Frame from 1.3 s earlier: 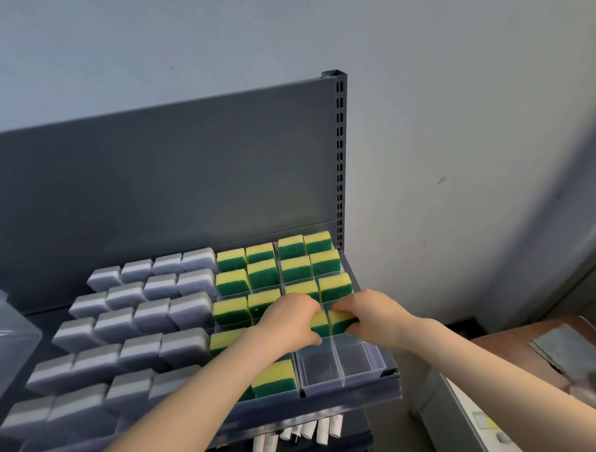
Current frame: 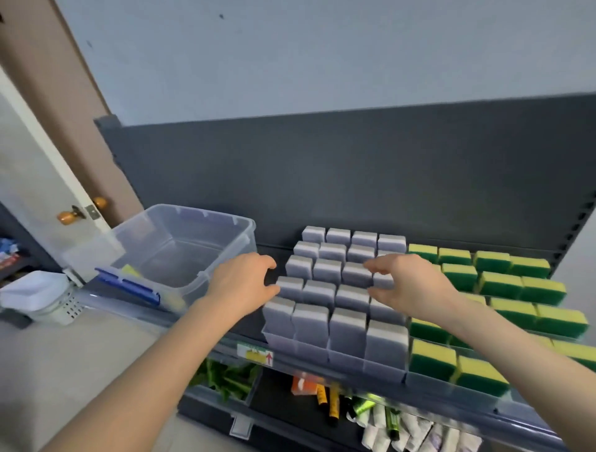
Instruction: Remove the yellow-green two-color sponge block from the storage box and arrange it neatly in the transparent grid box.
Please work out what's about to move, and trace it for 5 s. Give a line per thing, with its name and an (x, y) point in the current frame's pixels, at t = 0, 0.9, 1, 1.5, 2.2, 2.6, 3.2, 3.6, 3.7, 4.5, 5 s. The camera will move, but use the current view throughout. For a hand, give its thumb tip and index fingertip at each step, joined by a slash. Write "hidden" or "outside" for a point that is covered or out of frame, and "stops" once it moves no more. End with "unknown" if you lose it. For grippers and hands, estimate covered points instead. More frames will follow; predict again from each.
yellow-green sponge: (130, 272) (130, 272) (130, 272) (130, 272) (143, 268) (144, 251) (160, 219) (186, 215) (197, 220) (375, 287) (466, 261)
yellow-green sponge: (173, 301) (173, 301) (173, 301) (173, 301) (189, 295) (196, 296) (205, 241) (241, 246) (256, 255) (471, 361) (564, 329)
left hand: (280, 281)/(277, 258) (124, 256)/(126, 248) (124, 255)/(127, 247) (132, 276)/(148, 261) (153, 266)/(163, 262) (156, 252)/(160, 246) (174, 219)/(182, 212) (202, 214)/(209, 205) (214, 217)/(221, 208) (385, 280)/(404, 260) (477, 254)/(491, 241)
right hand: (368, 285)/(362, 259) (176, 258)/(177, 251) (171, 262)/(171, 257) (156, 285)/(165, 282) (168, 282)/(176, 271) (171, 286)/(184, 276) (185, 230)/(197, 219) (220, 235)/(234, 217) (236, 243)/(251, 222) (466, 362)/(490, 325) (574, 323)/(585, 291)

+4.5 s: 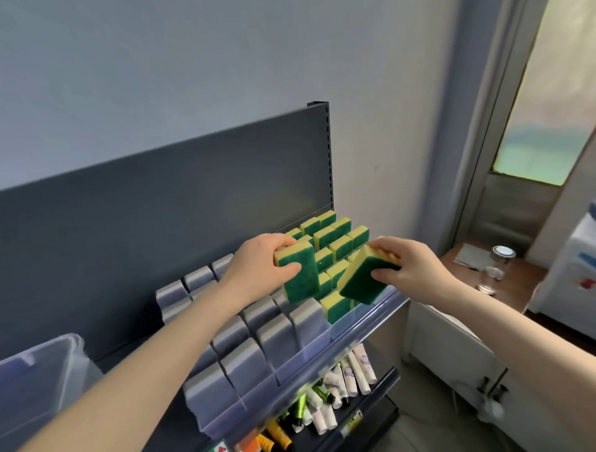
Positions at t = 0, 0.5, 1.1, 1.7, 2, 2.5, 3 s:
yellow-green sponge: (299, 271) (322, 221) (358, 207) (397, 236) (392, 246) (393, 261) (397, 258)
yellow-green sponge: (366, 275) (375, 236) (381, 225) (386, 255) (386, 264) (383, 279) (384, 277)
left hand: (297, 263)/(297, 242) (322, 217)/(322, 205) (348, 211)/(345, 200) (383, 249)/(375, 237) (380, 258)/(371, 244) (386, 275)/(377, 263) (396, 272)/(379, 252)
right hand: (372, 271)/(365, 243) (380, 222)/(372, 205) (393, 210)/(380, 194) (408, 238)/(396, 227) (405, 246)/(392, 235) (402, 263)/(388, 256) (404, 265)/(384, 252)

